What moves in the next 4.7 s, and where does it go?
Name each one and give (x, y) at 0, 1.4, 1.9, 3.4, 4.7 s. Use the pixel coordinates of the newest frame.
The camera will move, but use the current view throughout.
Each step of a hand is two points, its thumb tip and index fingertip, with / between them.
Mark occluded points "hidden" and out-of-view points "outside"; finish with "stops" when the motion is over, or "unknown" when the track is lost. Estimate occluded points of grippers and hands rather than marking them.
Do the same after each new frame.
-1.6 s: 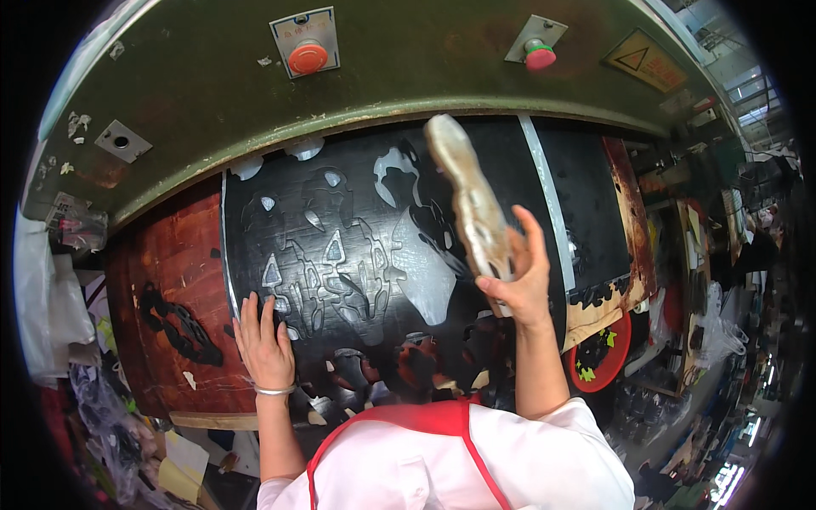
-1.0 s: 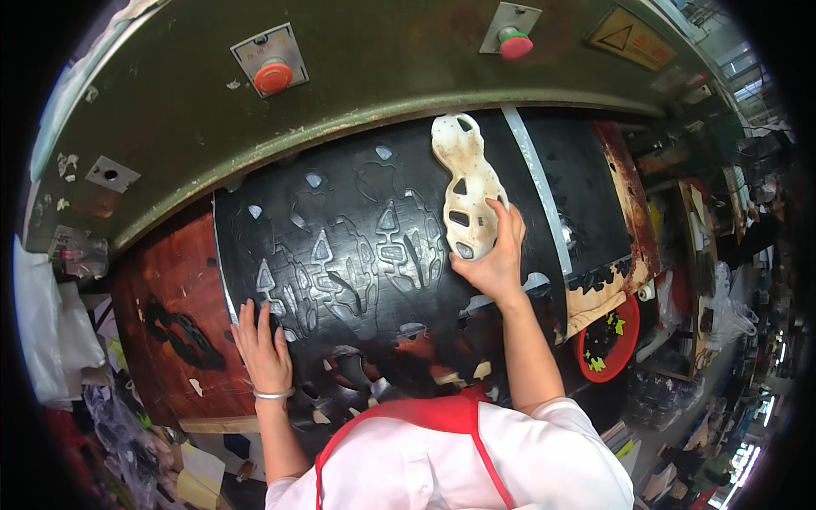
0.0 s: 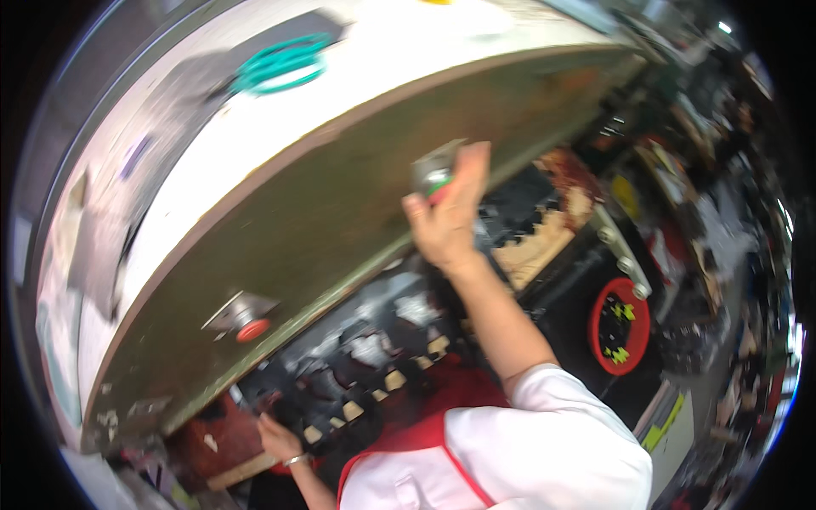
cream shoe-shaped cutting die: hidden (479, 346) (536, 313) (592, 308) (592, 308)
bunch of black cut shoe pieces: hidden hidden hidden (319, 390) (336, 449)
left hand: (262, 413)/(265, 413) (404, 448)/(397, 443) (506, 409)/(509, 396) (258, 360)/(277, 347) (284, 446)/(294, 436)
right hand: (407, 201)/(466, 152) (481, 395)/(495, 337) (559, 344)/(542, 294) (481, 408)/(485, 409) (467, 450)/(463, 444)

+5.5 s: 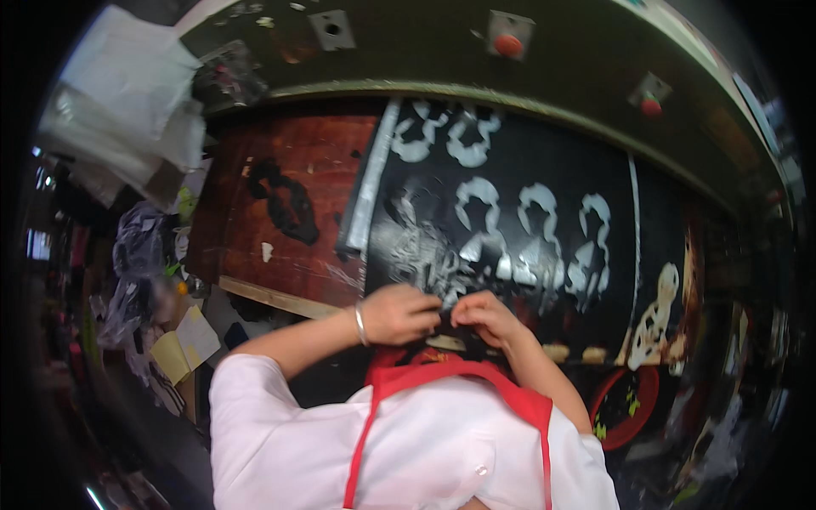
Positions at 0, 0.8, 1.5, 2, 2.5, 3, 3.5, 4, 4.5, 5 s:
cream shoe-shaped cutting die: (655, 319) (655, 319) (655, 319) (655, 319) (655, 319) (655, 319) (659, 303) (646, 255) (533, 161) (535, 125)
bunch of black cut shoe pieces: (433, 274) (432, 238) (233, 134) (237, 144) (279, 193) (291, 190) stops
left hand: (431, 324)/(439, 310) (432, 208)/(437, 215) (166, 70)/(188, 66) (211, 114)/(210, 108) (336, 237)/(331, 221) (458, 210)/(465, 179) (445, 216)/(449, 188) (464, 254)/(474, 226) (473, 250)/(482, 223) (472, 202)/(476, 179)
right hand: (456, 321)/(452, 323) (446, 270)/(447, 283) (455, 297)/(456, 288) (544, 303)/(538, 292) (587, 294)/(583, 291) (648, 340)/(664, 336) (624, 341)/(659, 318) (619, 313)/(654, 283) (505, 215)/(549, 181) (546, 233)/(552, 223)

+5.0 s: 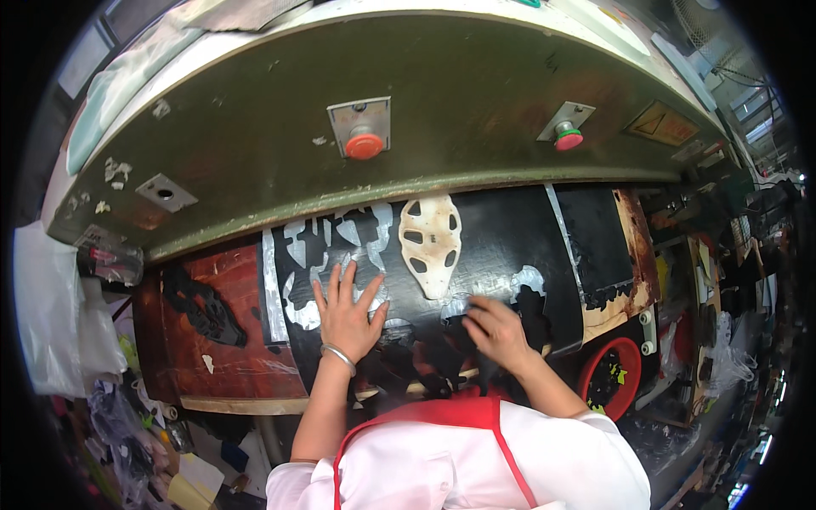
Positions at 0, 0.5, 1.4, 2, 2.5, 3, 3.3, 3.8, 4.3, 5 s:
cream shoe-shaped cutting die: (430, 232) (430, 232) (430, 232) (445, 267) (484, 283) (613, 313) (620, 329) (523, 277) (481, 224) (466, 202)
large black sheet with cutouts: (427, 300) (401, 265) (421, 263) (431, 298) (431, 298) (431, 298) (431, 298) (431, 298) (416, 285) (391, 269)
red-brown sliding press table with cutting board: (414, 293) (398, 279) (414, 269) (424, 295) (424, 295) (424, 295) (424, 295) (424, 295) (419, 292) (418, 246)
left hand: (383, 304)/(379, 278) (281, 293)/(275, 293) (281, 325)/(284, 340) (398, 346)/(401, 325) (468, 344)/(468, 329) (426, 352)/(433, 337) (425, 347)/(432, 332) (404, 348)/(412, 332) (289, 370)/(283, 357) (269, 284)/(270, 288)
right hand: (470, 312)/(473, 300) (534, 142)/(596, 132) (568, 256)/(571, 256) (442, 327)/(473, 262) (496, 322)/(506, 266) (618, 351)/(614, 310) (636, 356)/(617, 324) (510, 338)/(541, 304) (467, 273)/(504, 226) (526, 154)/(582, 138)

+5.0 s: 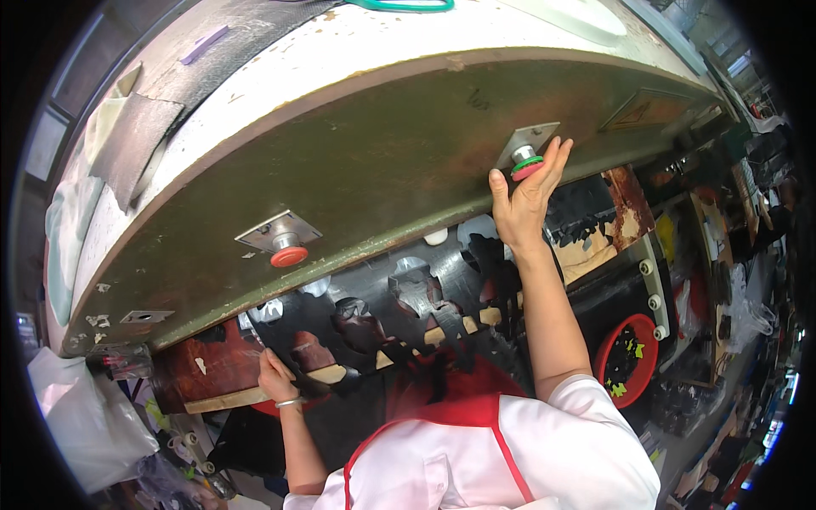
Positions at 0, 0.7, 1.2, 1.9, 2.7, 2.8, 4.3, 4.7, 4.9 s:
cream shoe-shaped cutting die: (436, 236) (436, 236) (462, 280) (562, 285) (519, 284) (520, 284) hidden (553, 267) (553, 267)
large black sheet with cutouts: (383, 306) (403, 301) (432, 346) (444, 352) (447, 340) (447, 340) (447, 340) (447, 340) (482, 316)
red-brown sliding press table with cutting board: (389, 306) (407, 293) (420, 309) (420, 309) (420, 309) (420, 309) (420, 309) (420, 309) (458, 266)
left hand: (268, 348)/(271, 348) (282, 379)/(290, 392) (427, 372)/(407, 348) (481, 397)/(480, 366) (377, 242)/(375, 237) (345, 273)/(342, 266) (270, 346)/(257, 341) (254, 334)/(247, 332) (257, 362)/(248, 360)
right hand: (491, 175)/(555, 141) (566, 278)/(563, 285) (460, 343)/(489, 289) (552, 352)/(580, 301) (527, 342)/(554, 308) (528, 342)/(555, 308) (515, 222)/(552, 201) (521, 244)/(521, 246) (543, 280)/(556, 266)

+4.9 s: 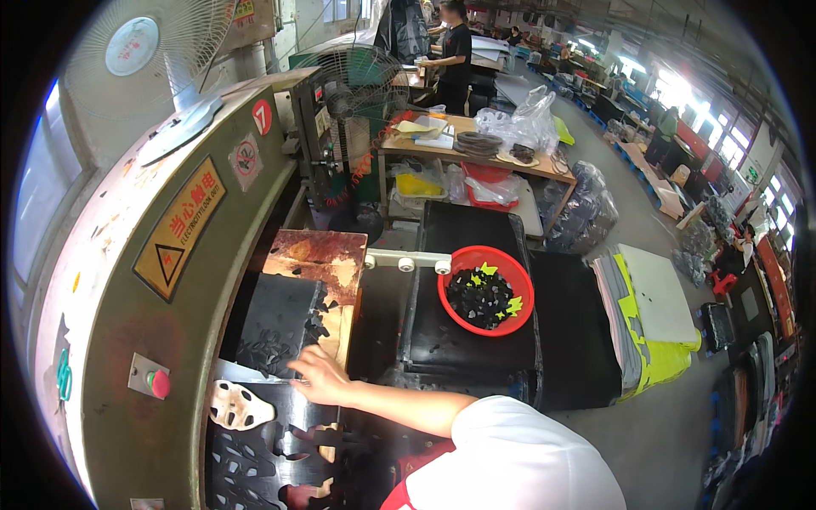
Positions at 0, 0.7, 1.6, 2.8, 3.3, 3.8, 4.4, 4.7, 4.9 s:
cream shoe-shaped cutting die: (237, 405) (285, 405) (380, 320) stops
large black sheet with cutouts: (274, 453) (331, 476) stops
red-brown sliding press table with cutting board: (274, 427) (310, 480) stops
bunch of black cut shoe pieces: hidden hidden hidden (319, 488) (206, 487) (257, 506) outside outside outside
left hand: outside outside/(292, 503) (383, 427)/(374, 413) (395, 506)/(383, 491) (134, 487)/(134, 477) outside outside outside unknown
right hand: (294, 382)/(290, 365) (320, 416)/(287, 377) (401, 362)/(391, 326) (371, 476)/(320, 456) (371, 469)/(342, 444) outside (381, 509)/(389, 507) (388, 508)/(396, 500) (383, 500)/(393, 492)

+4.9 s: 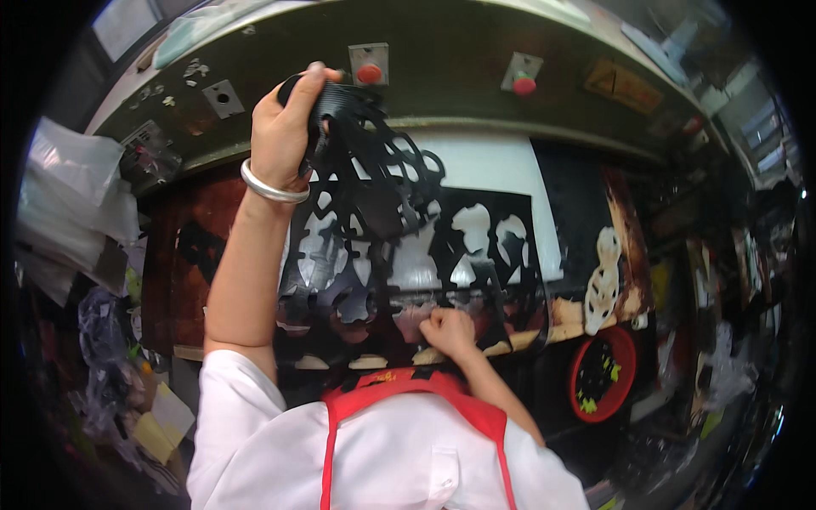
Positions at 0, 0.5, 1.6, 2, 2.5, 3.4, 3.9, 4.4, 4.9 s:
large black sheet with cutouts: (408, 274) (408, 274) (408, 274) (433, 279) (430, 280) (449, 461) outside outside outside
bunch of black cut shoe pieces: (370, 153) (213, 28) (199, 262) (211, 253) hidden hidden hidden hidden hidden
right hand: (427, 321)/(438, 329) (427, 311)/(435, 315) (479, 311)/(479, 298) (552, 292)/(557, 286) (539, 306)/(537, 306) outside outside outside (316, 488)/(311, 482)

